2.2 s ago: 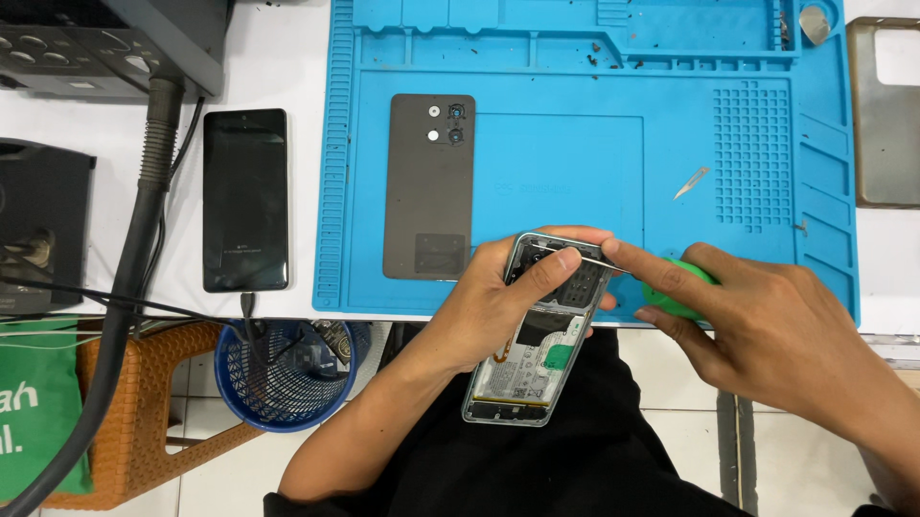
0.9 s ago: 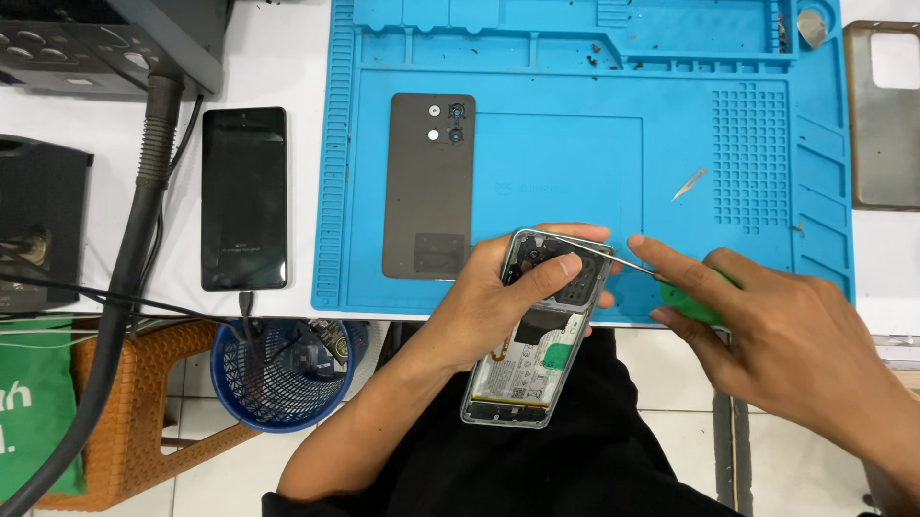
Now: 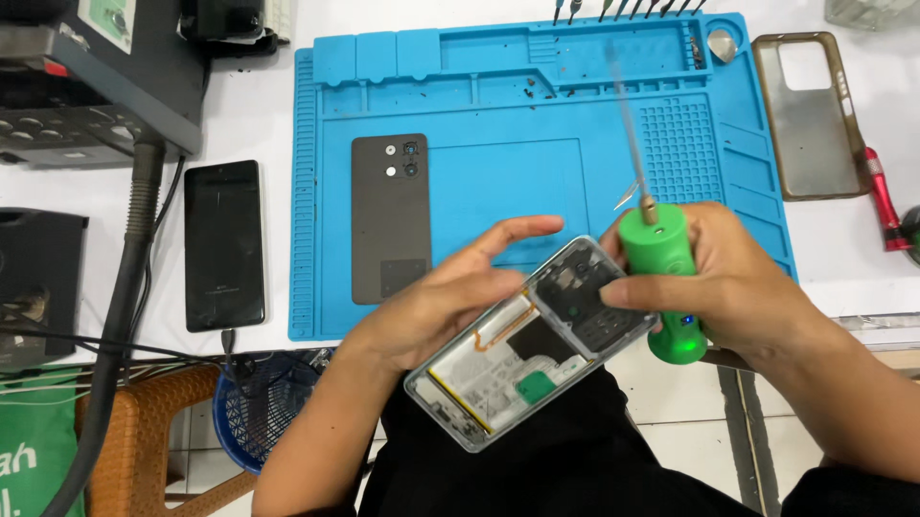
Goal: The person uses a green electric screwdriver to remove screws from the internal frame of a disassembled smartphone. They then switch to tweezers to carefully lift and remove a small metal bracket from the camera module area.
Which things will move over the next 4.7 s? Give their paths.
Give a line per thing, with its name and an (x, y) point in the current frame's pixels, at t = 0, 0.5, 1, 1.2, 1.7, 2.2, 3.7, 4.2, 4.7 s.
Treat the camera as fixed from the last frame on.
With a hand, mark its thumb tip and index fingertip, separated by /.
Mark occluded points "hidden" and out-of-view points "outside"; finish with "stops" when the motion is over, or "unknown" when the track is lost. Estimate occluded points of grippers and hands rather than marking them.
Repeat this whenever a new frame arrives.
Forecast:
opened smartphone with exposed battery: (528, 343) (558, 211) (436, 223) (427, 218) (431, 221) (429, 223) (418, 224) (417, 228) (407, 228)
green electric screwdriver: (660, 258) (731, 237) (619, 318) (614, 355) (615, 355) (616, 355) (624, 356) (637, 356) (625, 359)
left hand: (522, 274)/(562, 227) (512, 286)/(519, 245) (443, 246)/(482, 150) (430, 239)/(482, 168) (441, 254)/(495, 179) (438, 253)/(492, 181) (428, 255)/(477, 179) (414, 254)/(468, 179) (414, 257)/(457, 180)
right hand: (605, 295)/(611, 272) (688, 215)/(697, 199) (578, 343)/(574, 280) (581, 382)/(574, 303) (583, 375)/(573, 291) (584, 374)/(577, 292) (591, 374)/(578, 298) (605, 374)/(596, 293) (594, 376)/(579, 292)

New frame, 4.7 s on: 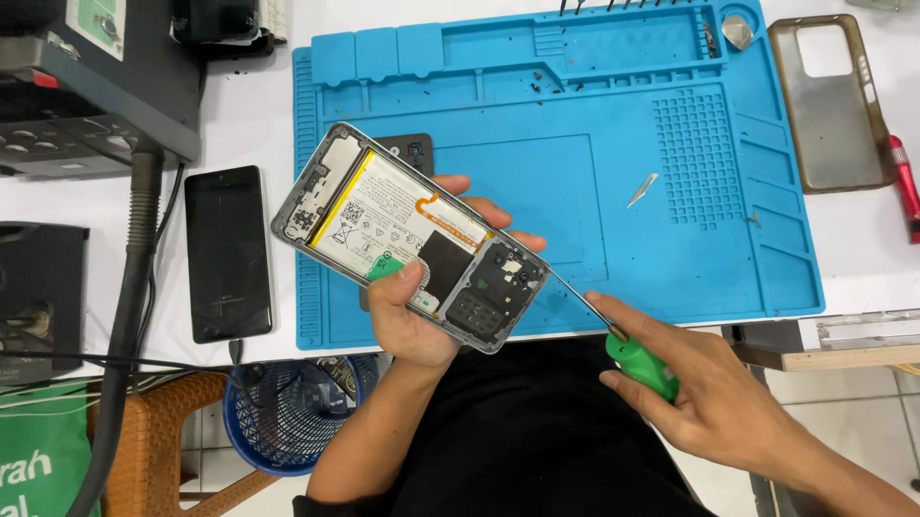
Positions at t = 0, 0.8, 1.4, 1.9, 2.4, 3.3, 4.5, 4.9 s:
opened smartphone with exposed battery: (413, 238) (413, 242) (403, 244) (412, 246) (414, 246) (423, 253) (427, 253) (430, 255)
green electric screwdriver: (640, 363) (637, 359) (654, 373) (636, 362) (634, 363) (617, 354) (624, 360) (619, 354)
left hand: (421, 270)/(463, 185) (423, 275)/(464, 186) (410, 274)/(453, 187) (423, 279)/(465, 193) (425, 280)/(469, 193) (437, 284)/(483, 205) (440, 285)/(489, 205) (443, 286)/(495, 209)
right hand: (607, 380)/(590, 295) (607, 374)/(587, 292) (620, 391)/(605, 309) (605, 380)/(584, 296) (604, 383)/(587, 299) (586, 376)/(570, 284) (595, 380)/(579, 291) (588, 374)/(571, 286)

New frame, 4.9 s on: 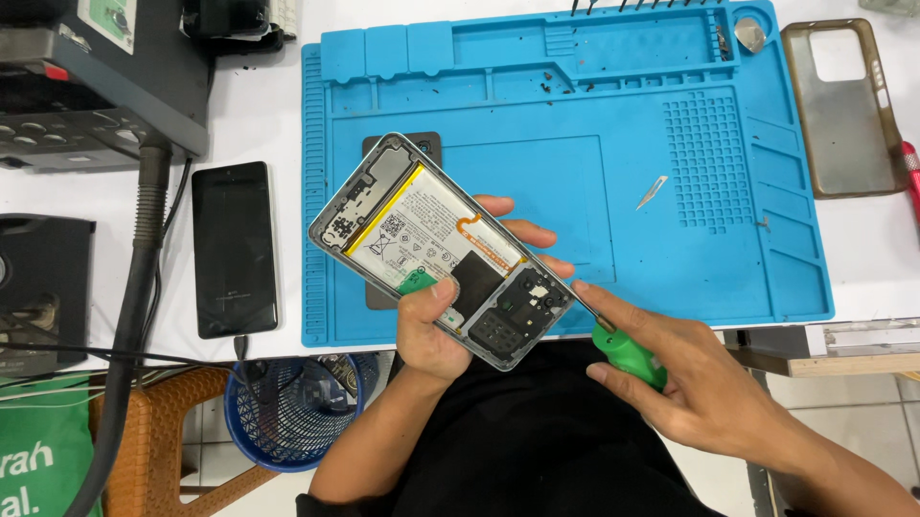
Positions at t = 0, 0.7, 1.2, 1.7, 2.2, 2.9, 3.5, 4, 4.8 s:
opened smartphone with exposed battery: (441, 253) (440, 253) (445, 254) (443, 251) (450, 254) (446, 256) (474, 252) (498, 253) (490, 257)
green electric screwdriver: (627, 356) (625, 353) (626, 350) (624, 344) (625, 342) (640, 340) (635, 354) (634, 358) (628, 361)
left hand: (454, 284)/(507, 208) (453, 287)/(505, 208) (456, 286)/(511, 207) (456, 286)/(511, 206) (460, 286)/(514, 209) (458, 291)/(512, 202) (485, 280)/(534, 195) (505, 257)/(520, 174) (495, 263)/(509, 180)
right hand: (595, 376)/(580, 287) (592, 373)/(580, 281) (595, 372)/(576, 280) (591, 365)/(571, 277) (591, 363)/(568, 277) (603, 360)/(584, 268) (595, 378)/(582, 281) stops

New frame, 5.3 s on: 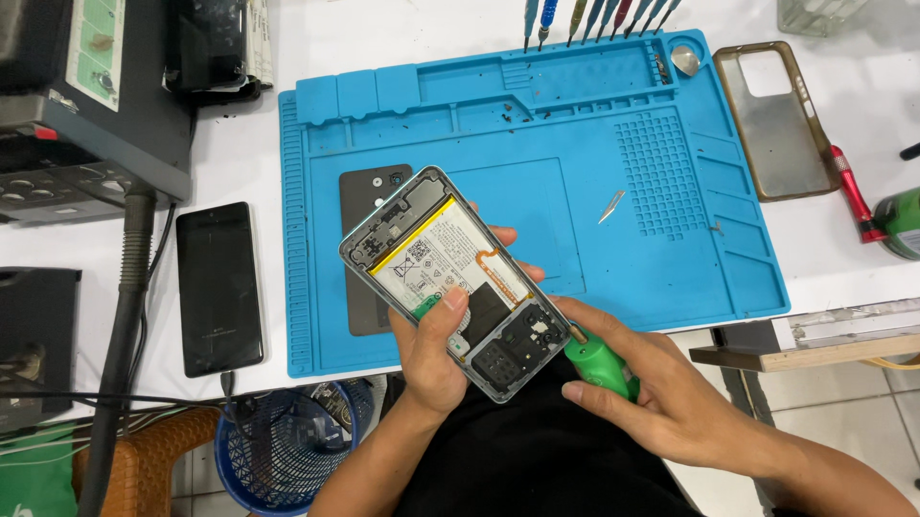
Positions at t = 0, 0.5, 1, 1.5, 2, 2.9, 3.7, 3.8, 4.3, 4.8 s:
opened smartphone with exposed battery: (454, 283) (454, 287) (452, 287) (455, 293) (455, 293) (466, 303) (505, 279) (518, 274) stops
green electric screwdriver: (598, 366) (597, 368) (606, 367) (600, 371) (601, 369) (606, 365) (638, 350) (640, 346) (627, 355) (587, 375)
left hand: (460, 290)/(468, 213) (459, 295)/(467, 217) (457, 296)/(466, 215) (461, 303)/(475, 224) (461, 303)/(475, 224) (471, 312)/(484, 234) (507, 255)/(503, 220) (521, 249)/(513, 229) (520, 263)/(465, 268) (519, 296)/(514, 302)
right hand: (566, 389)/(547, 300) (569, 395)/(547, 307) (579, 396)/(559, 307) (575, 399)/(550, 312) (576, 399)/(550, 314) (579, 394)/(552, 308) (595, 375)/(580, 283) (600, 371)/(586, 277) (589, 379)/(572, 289) (553, 403)/(535, 316)

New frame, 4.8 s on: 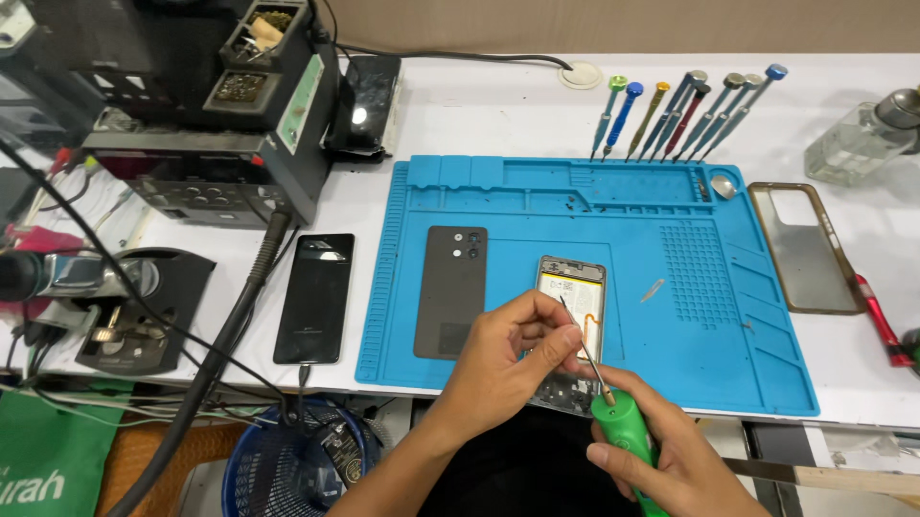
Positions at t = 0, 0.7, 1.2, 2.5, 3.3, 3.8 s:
green electric screwdriver: (622, 428) (570, 468) (574, 462) (549, 449) (544, 445) (560, 441)
left hand: (578, 332)/(572, 339) (484, 349)/(490, 357) (496, 359)/(508, 359) (469, 337)/(469, 340) (481, 319)/(486, 320) (440, 280)/(444, 281)
right hand: (589, 446)/(580, 370) (539, 504)/(527, 421) (541, 500)/(534, 411) (522, 499)/(512, 402) (514, 473)/(518, 404) (527, 460)/(527, 395)

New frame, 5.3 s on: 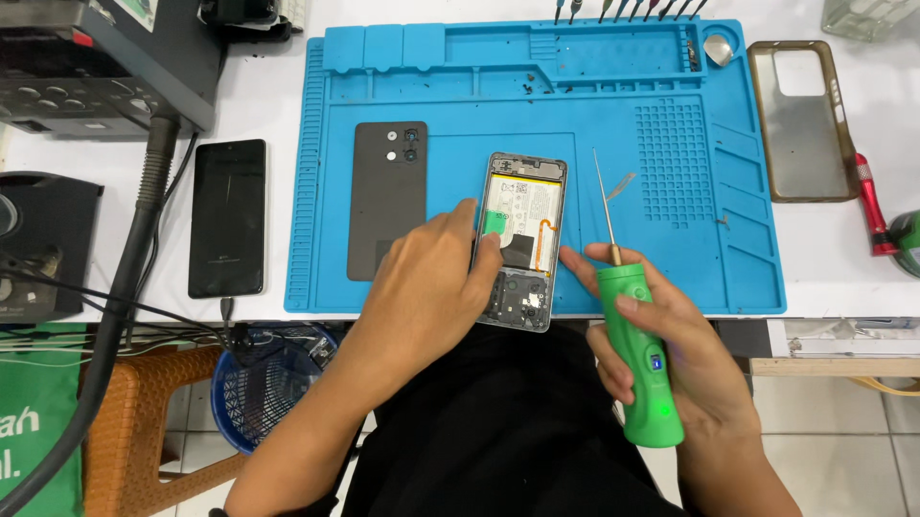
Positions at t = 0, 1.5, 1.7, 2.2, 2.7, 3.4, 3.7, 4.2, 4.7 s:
opened smartphone with exposed battery: (517, 241) (494, 253) (463, 278) (412, 276) (407, 286) (411, 281) (404, 285) (414, 290) (420, 291)
green electric screwdriver: (632, 319) (598, 336) (579, 361) (559, 374) (556, 381) (555, 373) (560, 374) (567, 371) (565, 368)
left hand: (494, 234)/(477, 248) (485, 234)/(492, 196) (451, 227)/(514, 191) (406, 253)/(454, 189) (402, 266)/(447, 198) (400, 258)/(443, 192) (395, 263)/(441, 198) (409, 269)/(451, 202) (414, 268)/(457, 207)
right hand: (615, 299)/(588, 255) (566, 372)/(539, 278) (548, 402)/(523, 308) (531, 403)/(530, 297) (530, 409)/(521, 311) (530, 399)/(516, 304) (536, 401)/(519, 307) (546, 400)/(527, 306) (543, 396)/(529, 300)

